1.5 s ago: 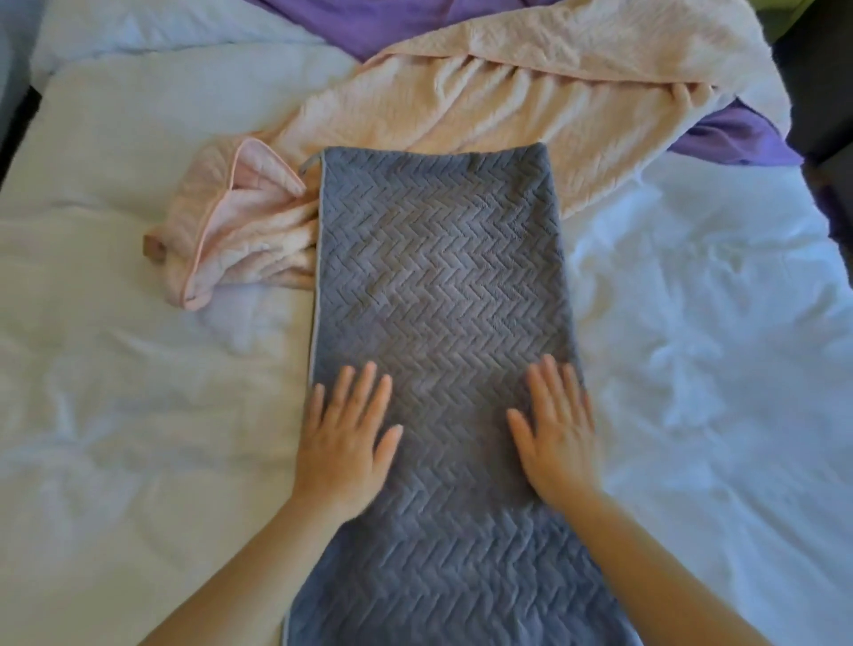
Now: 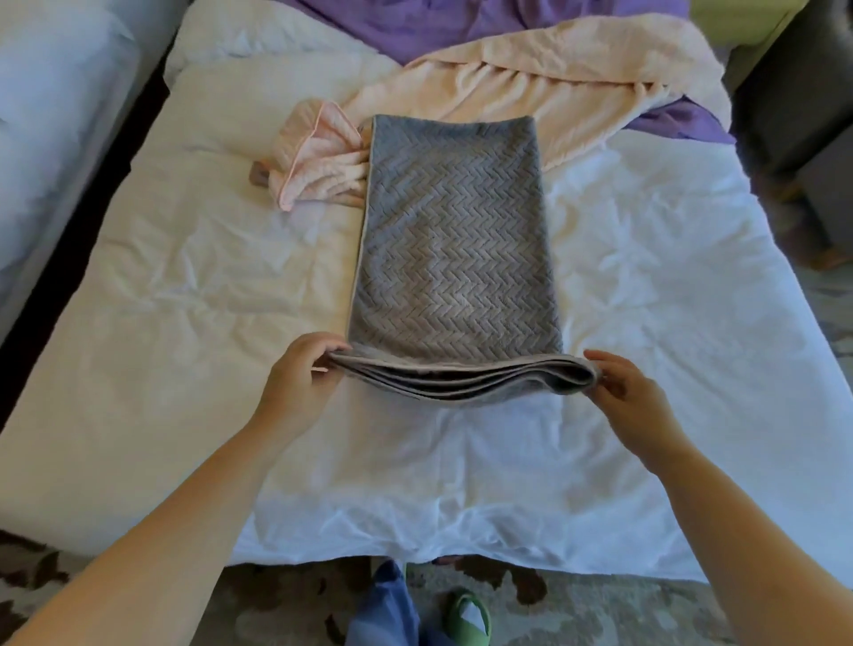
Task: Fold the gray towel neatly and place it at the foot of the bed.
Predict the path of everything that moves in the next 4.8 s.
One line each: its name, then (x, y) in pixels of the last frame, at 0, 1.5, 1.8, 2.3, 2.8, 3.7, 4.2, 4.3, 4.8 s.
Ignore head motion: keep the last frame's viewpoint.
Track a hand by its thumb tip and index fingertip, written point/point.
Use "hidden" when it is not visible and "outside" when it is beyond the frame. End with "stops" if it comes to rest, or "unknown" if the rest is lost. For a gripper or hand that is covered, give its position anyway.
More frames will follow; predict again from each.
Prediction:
gray herringbone towel: (456, 273) (457, 240) (454, 221) (456, 229) (455, 227) (458, 257) (460, 250) (461, 248) (462, 230)
left hand: (339, 371)/(346, 352) (380, 221)/(371, 231) (445, 266)/(447, 248) (405, 303)/(399, 279) (358, 329)/(364, 297) (367, 181)/(367, 219) (376, 196)/(367, 205) (380, 201)/(366, 204) (356, 214)/(361, 233)
right hand: (582, 383)/(575, 369) (521, 234)/(531, 229) (467, 254)/(471, 231) (493, 303)/(506, 275) (543, 337)/(541, 308) (540, 231)/(536, 245) (536, 210)/(541, 223) (540, 211)/(541, 231) (562, 221)/(557, 236)

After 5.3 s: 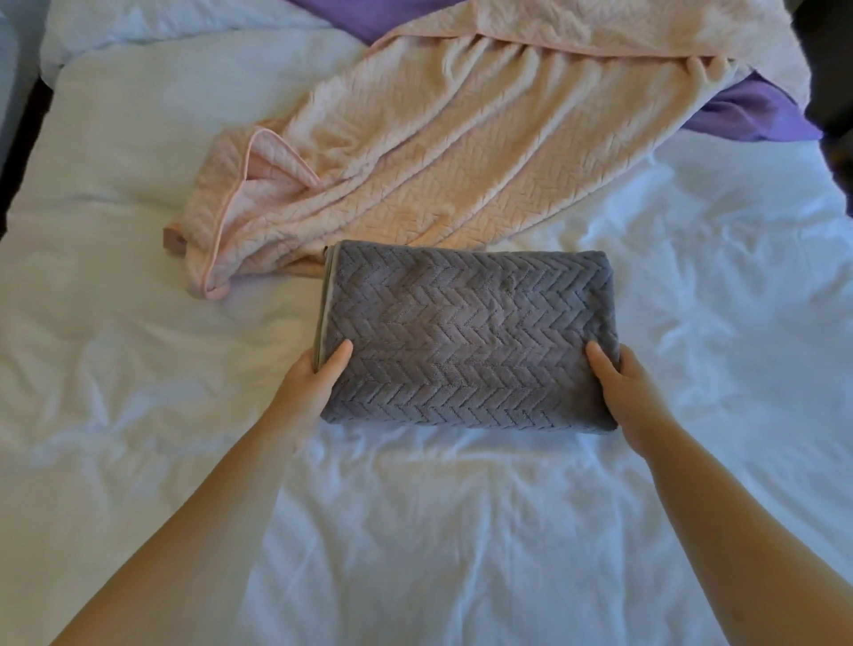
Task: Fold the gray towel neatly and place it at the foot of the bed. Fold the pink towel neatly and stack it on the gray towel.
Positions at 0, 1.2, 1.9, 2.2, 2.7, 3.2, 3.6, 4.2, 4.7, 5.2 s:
gray herringbone towel: (469, 338) (466, 352) (749, 482) outside outside (848, 521) (765, 406) stops
pink towel: (486, 133) (486, 133) (486, 133) (486, 133) (486, 133) (486, 133) (486, 133) (486, 133) (486, 133) (448, 113)
left hand: (353, 341)/(353, 340) (362, 320)/(338, 322) (655, 348)/(614, 347) (848, 405)/(784, 380) (831, 400)/(728, 360) (819, 378)/(740, 359) outside (651, 446)/(637, 419) (286, 378)/(282, 352) (357, 278)/(337, 242)
right hand: (585, 342)/(586, 352) (571, 326)/(582, 325) outside outside outside outside outside outside/(846, 554) (529, 412)/(518, 408) (492, 265)/(502, 239)

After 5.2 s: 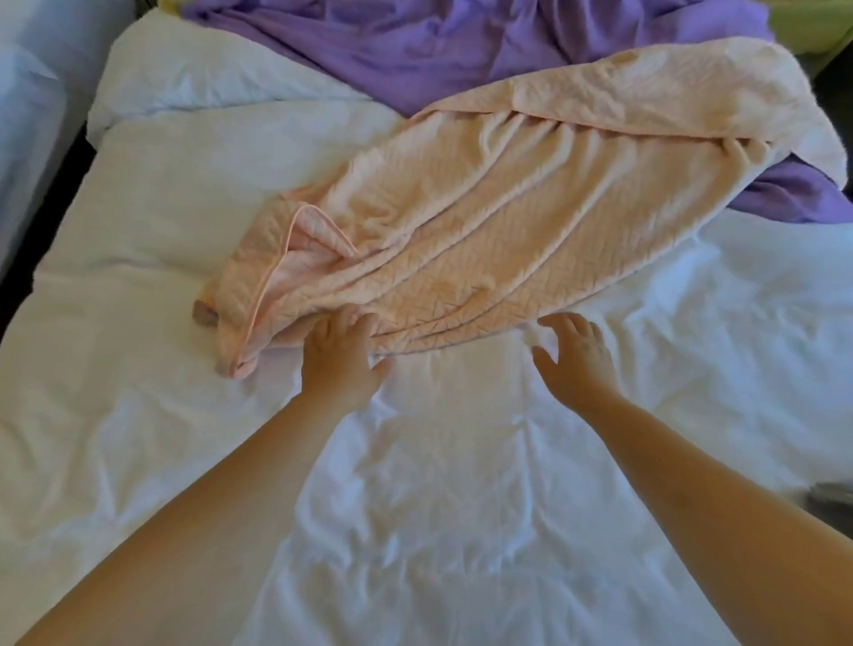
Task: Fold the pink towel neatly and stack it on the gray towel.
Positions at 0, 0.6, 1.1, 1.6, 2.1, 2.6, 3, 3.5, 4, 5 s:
pink towel: (507, 206) (528, 212) (504, 208) (592, 461) (565, 337) (668, 498) (671, 456) (581, 423) (658, 379) (615, 469)
left hand: (393, 358)/(373, 318) (377, 301)/(375, 282) (318, 102)/(276, 47) unknown
right hand: (537, 348)/(545, 319) (587, 269)/(584, 274) unknown

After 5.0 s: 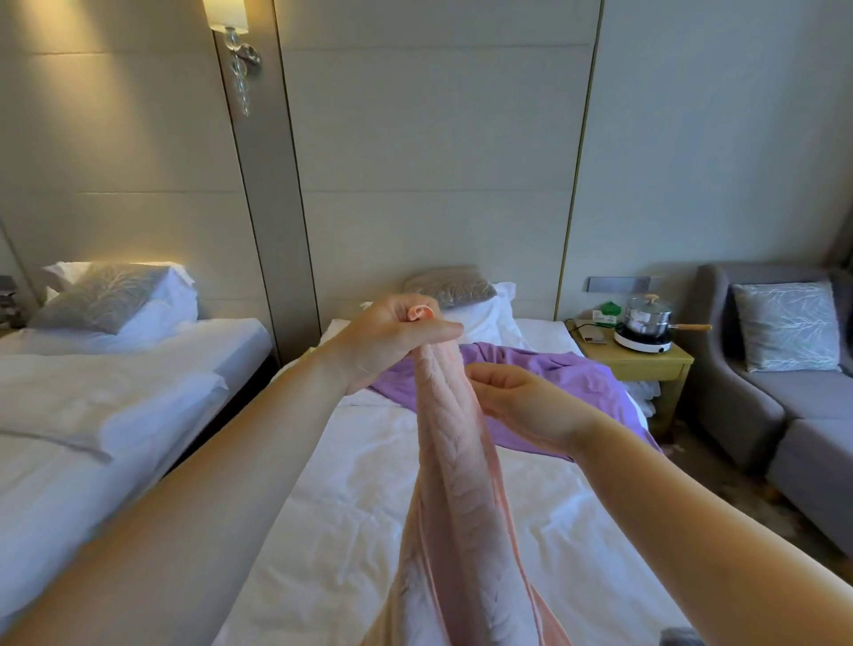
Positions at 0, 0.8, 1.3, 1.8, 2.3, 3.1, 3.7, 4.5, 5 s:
pink towel: (464, 513) (452, 437) (432, 409) (446, 440) (439, 456) (462, 450) (477, 476) (468, 456) (478, 488)
left hand: (463, 333)/(427, 347) (447, 259)/(446, 259) (376, 223)/(379, 222) (411, 228)/(420, 230) (435, 238)/(443, 237) (355, 254)/(357, 272) (345, 289)/(353, 295) (448, 267)/(447, 273) (418, 408)/(434, 399)
right hand: (455, 385)/(441, 403) (474, 357)/(465, 344) (517, 372)/(535, 371) (515, 362)/(523, 328) (440, 378)/(467, 381) (529, 341)/(520, 357) (550, 384)/(533, 379) (540, 418)/(540, 419) (542, 360)/(519, 371)

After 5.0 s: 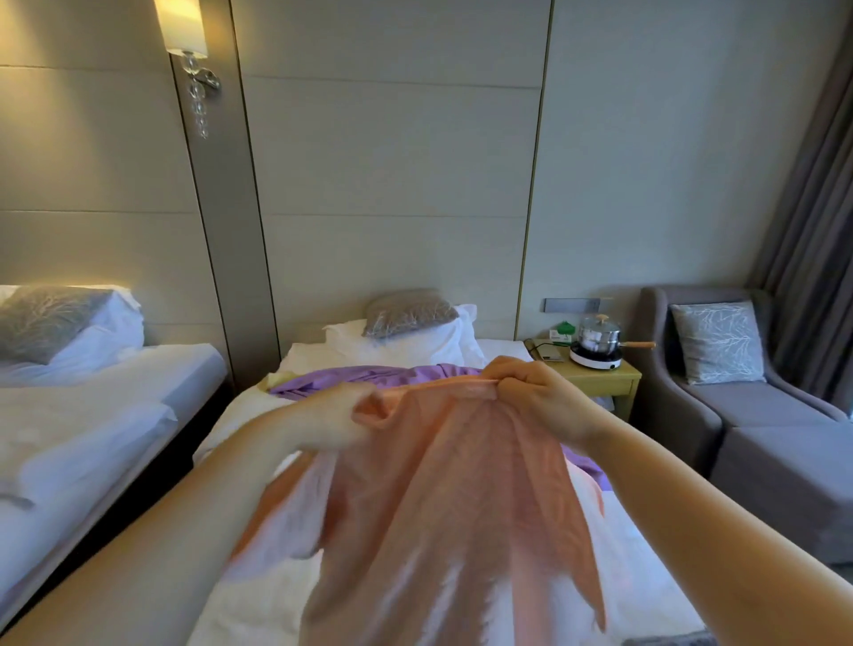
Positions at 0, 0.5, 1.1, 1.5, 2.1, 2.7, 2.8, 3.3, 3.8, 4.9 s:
pink towel: (440, 513) (475, 557) (455, 563) (481, 528) (469, 504) (489, 524) (487, 526) (449, 513) (432, 520) (426, 592)
left hand: (380, 435)/(395, 425) (472, 433)/(473, 431) (429, 480)/(401, 477) (456, 385)/(465, 402) (442, 375)/(384, 389) (473, 392)/(474, 375) (496, 387)/(479, 386) (449, 380)/(431, 375) (418, 330)/(409, 326) (449, 428)/(432, 446)
right hand: (498, 383)/(477, 395) (507, 451)/(493, 447) (524, 413)/(508, 425) (502, 430)/(531, 433) (520, 385)/(523, 387) (493, 381)/(490, 373) (490, 387)/(494, 375) (483, 384)/(478, 383) (471, 434)/(461, 427) (455, 457)/(472, 487)

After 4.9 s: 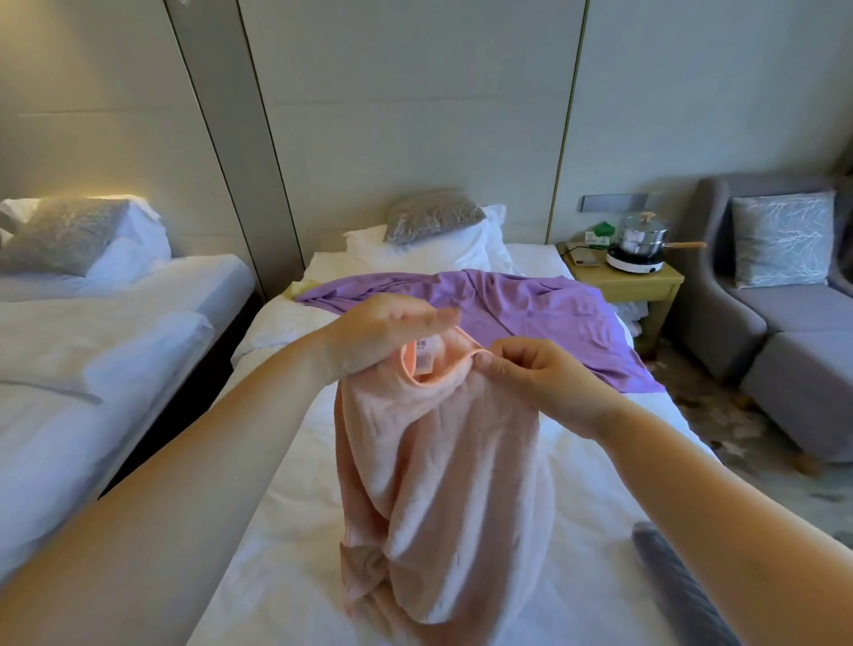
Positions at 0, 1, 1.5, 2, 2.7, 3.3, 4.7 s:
pink towel: (443, 486) (423, 401) (431, 439) (423, 409) (409, 400) (420, 531) (420, 350)
left hand: (469, 324)/(450, 345) (290, 207)/(298, 212) (467, 354)/(453, 343) (432, 324)/(427, 313) (416, 281)/(394, 288) (383, 521)/(359, 504) (380, 385)/(374, 369)
right hand: (476, 356)/(494, 388) (515, 330)/(511, 347) (464, 314)/(450, 319) (507, 305)/(503, 299) (464, 355)/(488, 356) (482, 520)/(476, 523) (485, 393)/(480, 393)

